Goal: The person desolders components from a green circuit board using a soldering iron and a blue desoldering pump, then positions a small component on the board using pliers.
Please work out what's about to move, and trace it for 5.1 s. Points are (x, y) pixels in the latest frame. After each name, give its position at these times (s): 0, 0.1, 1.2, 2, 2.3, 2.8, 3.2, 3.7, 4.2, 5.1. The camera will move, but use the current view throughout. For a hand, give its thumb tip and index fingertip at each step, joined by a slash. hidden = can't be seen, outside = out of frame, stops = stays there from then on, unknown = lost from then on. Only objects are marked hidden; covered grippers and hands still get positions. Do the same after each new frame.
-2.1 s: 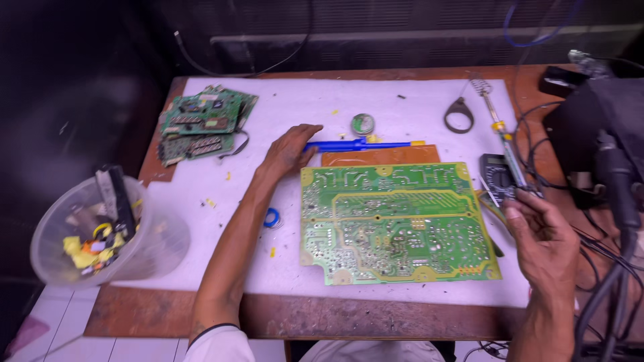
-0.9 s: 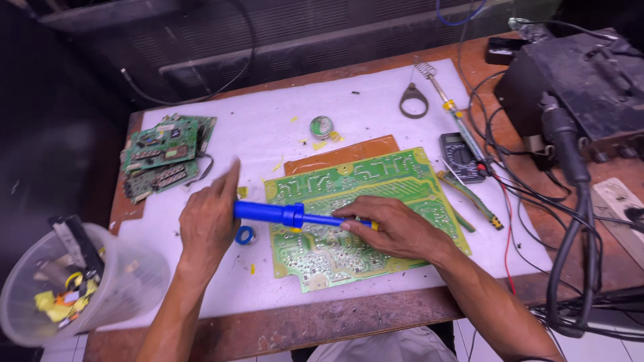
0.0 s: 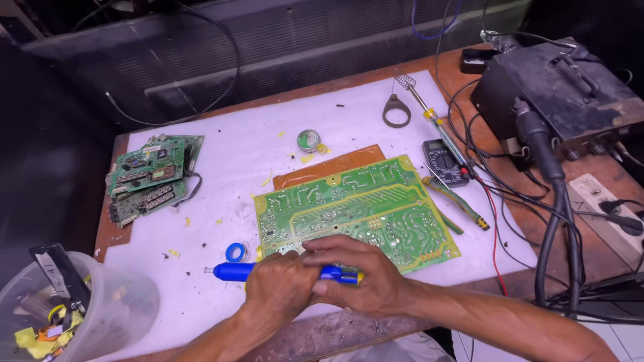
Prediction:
blue desoldering pump with yellow cap: (302, 273) (290, 266) (263, 277) (255, 258) (264, 263) (269, 274) (270, 274) (247, 264) (224, 166) (215, 152)
soldering iron with yellow collar: (438, 125) (438, 125) (451, 123) (399, 230) (426, 196) (437, 219) (447, 201) (431, 180) (495, 141) (538, 160)
large green circuit board: (352, 218) (352, 218) (352, 218) (353, 215) (353, 215) (354, 216) (345, 204) (346, 204) (352, 146) (345, 134)
left hand: (324, 275)/(313, 266) (325, 264)/(321, 255) (294, 297)/(266, 258) (288, 279)/(249, 225) (290, 277)/(262, 226) (292, 282)/(265, 235) (292, 282)/(258, 234) (268, 262)/(255, 238) (246, 159)/(234, 170) (242, 148)/(236, 148)
right hand: (317, 280)/(307, 252) (309, 268)/(309, 256) (465, 119)/(445, 118) (406, 242)/(408, 226) (433, 205)/(436, 191) (446, 233)/(448, 214) (457, 213)/(460, 195) (445, 188)/(440, 174) (512, 151)/(509, 136) (543, 172)/(551, 160)

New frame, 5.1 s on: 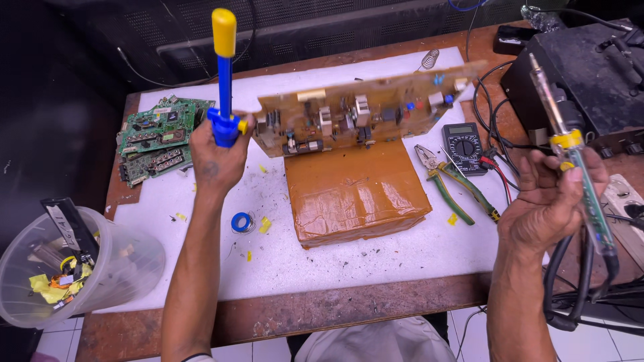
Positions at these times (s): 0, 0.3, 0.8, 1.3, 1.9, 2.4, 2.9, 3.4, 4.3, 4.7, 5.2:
blue desoldering pump with yellow cap: (225, 123) (244, 213) (268, 266) (216, 165) (198, 114) (213, 128) (215, 110) (196, 113) (210, 117) (228, 124) (259, 160)
soldering iron with yellow collar: (571, 156) (579, 170) (378, 202) (341, 204) (338, 209) (337, 207) (340, 204) (340, 207) (342, 204) (342, 204) (401, 177)
large green circuit board: (362, 113) (360, 184) (363, 199) stops
left hand: (253, 120)/(247, 119) (267, 221)/(263, 206) (276, 275)/(277, 249) (212, 177)/(225, 157) (181, 127)/(195, 96) (229, 124)/(197, 116) (192, 121)/(229, 96) (170, 138)/(212, 110) (187, 135)/(226, 106) (206, 141)/(235, 103) (283, 197)/(269, 146)
right hand: (575, 170)/(585, 156) (589, 190)/(593, 168) (382, 211)/(385, 197) (343, 215)/(340, 199) (339, 223)/(336, 207) (341, 221)/(338, 205) (346, 218)/(344, 201) (342, 221)/(342, 205) (346, 217)/(346, 201) (345, 216)/(345, 201) (403, 192)/(408, 168)

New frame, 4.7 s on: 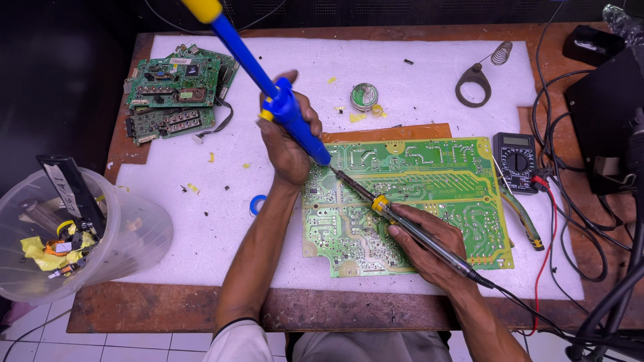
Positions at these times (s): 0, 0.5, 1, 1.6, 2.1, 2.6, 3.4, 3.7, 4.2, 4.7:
blue desoldering pump with yellow cap: (281, 103) (313, 154) (375, 250) (407, 267) (301, 117) (294, 93) (328, 75) (323, 73) (311, 73) (292, 64)
soldering iron with yellow collar: (390, 212) (475, 198) (478, 216) (442, 220) (466, 206) (408, 218) (404, 214) stops
left hand: (254, 121)/(291, 76) (338, 204)/(325, 137) (371, 240)/(366, 239) (427, 247)/(429, 247) (300, 112)/(312, 102) (259, 107)/(304, 71) (303, 79)/(345, 59) (294, 75)/(341, 60) (275, 76)/(330, 57) (258, 75)/(310, 50)
right hand: (392, 227)/(395, 210) (475, 217)/(484, 189) (529, 257)/(489, 217) (459, 243)/(449, 216) (467, 219)/(484, 204) (407, 232)/(410, 219) (400, 226)/(403, 213) (401, 221)/(405, 208) stops

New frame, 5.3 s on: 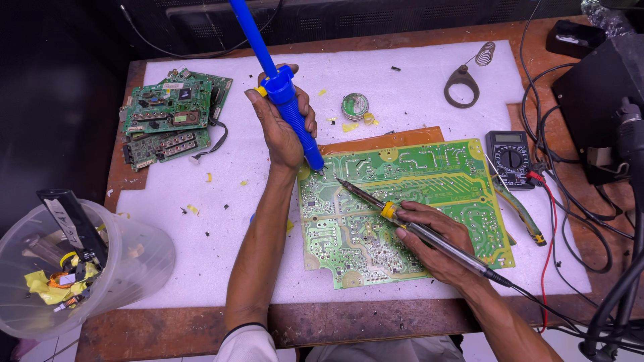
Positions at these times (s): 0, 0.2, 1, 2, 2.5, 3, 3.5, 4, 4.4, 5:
blue desoldering pump with yellow cap: (278, 85) (278, 85) (289, 90) (299, 139) (395, 276) (421, 270) (315, 119) (301, 98) stops
soldering iron with yellow collar: (399, 218) (398, 218) (397, 217) (476, 208) (471, 230) (456, 224) (427, 224) (411, 221) stops
left hand: (247, 96)/(296, 70) (248, 95)/(298, 71) (258, 101)/(301, 64) (313, 143)/(315, 123) (380, 259)/(397, 258) (428, 258)/(449, 262) (289, 127)/(327, 91) (267, 109)/(313, 71) stops
right hand: (399, 232)/(399, 216) (398, 232)/(396, 217) (393, 231)/(396, 218) (474, 226)/(486, 203) (510, 274)/(471, 228) (481, 248)/(461, 218) (425, 234)/(423, 220) (406, 232)/(406, 222) stops

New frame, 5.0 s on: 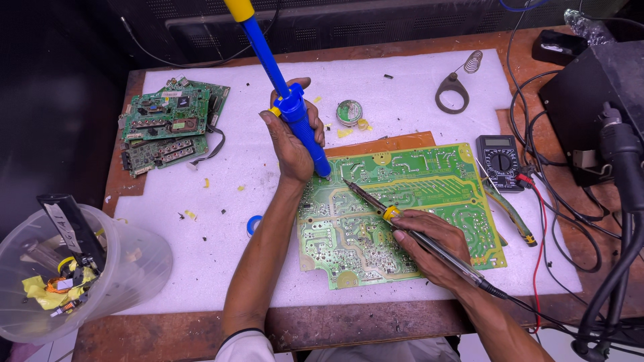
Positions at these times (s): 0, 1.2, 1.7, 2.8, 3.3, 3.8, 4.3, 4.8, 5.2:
blue desoldering pump with yellow cap: (291, 105) (301, 108) (332, 129) (404, 273) (361, 218) (320, 98) (313, 104) (305, 109) (307, 110)
soldering iron with yellow collar: (401, 222) (400, 222) (421, 231) (456, 233) (525, 182) (424, 226) (410, 228) stops
left hand: (260, 114)/(305, 82) (274, 119)/(308, 80) (311, 142)/(345, 107) (408, 259)/(419, 260) (368, 230)/(378, 203) (297, 110)/(326, 80) (293, 117)/(321, 85) (289, 123)/(317, 88) (289, 127)/(322, 85)
right hand: (395, 231)/(396, 222) (393, 231)/(390, 223) (418, 240)/(411, 231) (472, 253)/(457, 238) (521, 191)/(521, 180) (417, 231)/(415, 228) (406, 235)/(402, 234) stops

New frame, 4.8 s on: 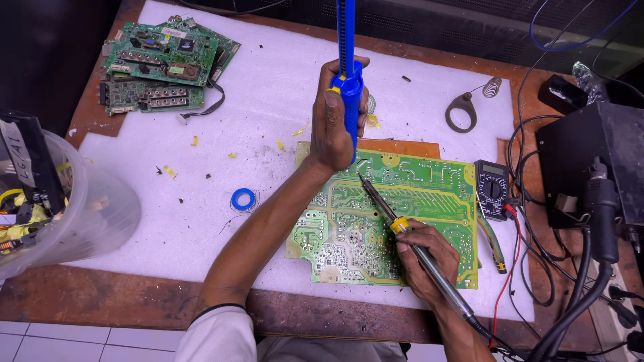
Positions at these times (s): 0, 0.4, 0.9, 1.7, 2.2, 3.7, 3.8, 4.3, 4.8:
blue desoldering pump with yellow cap: (348, 84) (351, 86) (348, 87) (341, 92) (340, 91) (389, 136) (366, 115) (356, 233) (380, 273)
soldering iron with yellow collar: (406, 236) (406, 234) (405, 236) (403, 230) (409, 236) (431, 255) (448, 257) (492, 225) (439, 245)
left hand: (333, 95)/(364, 65) (332, 99)/(369, 63) (331, 97)/(364, 64) (319, 105)/(357, 68) (318, 105)/(356, 68) (376, 142)/(409, 120) (370, 117)/(392, 97) (350, 233)/(363, 222) (413, 265)/(416, 268)
right hand: (402, 242)/(401, 240) (401, 240)/(398, 239) (399, 240)/(397, 241) (395, 238)/(394, 232) (402, 240)/(400, 239) (426, 261)/(424, 257) (443, 263)/(443, 260) (517, 259)/(499, 227) (452, 265)/(440, 251)

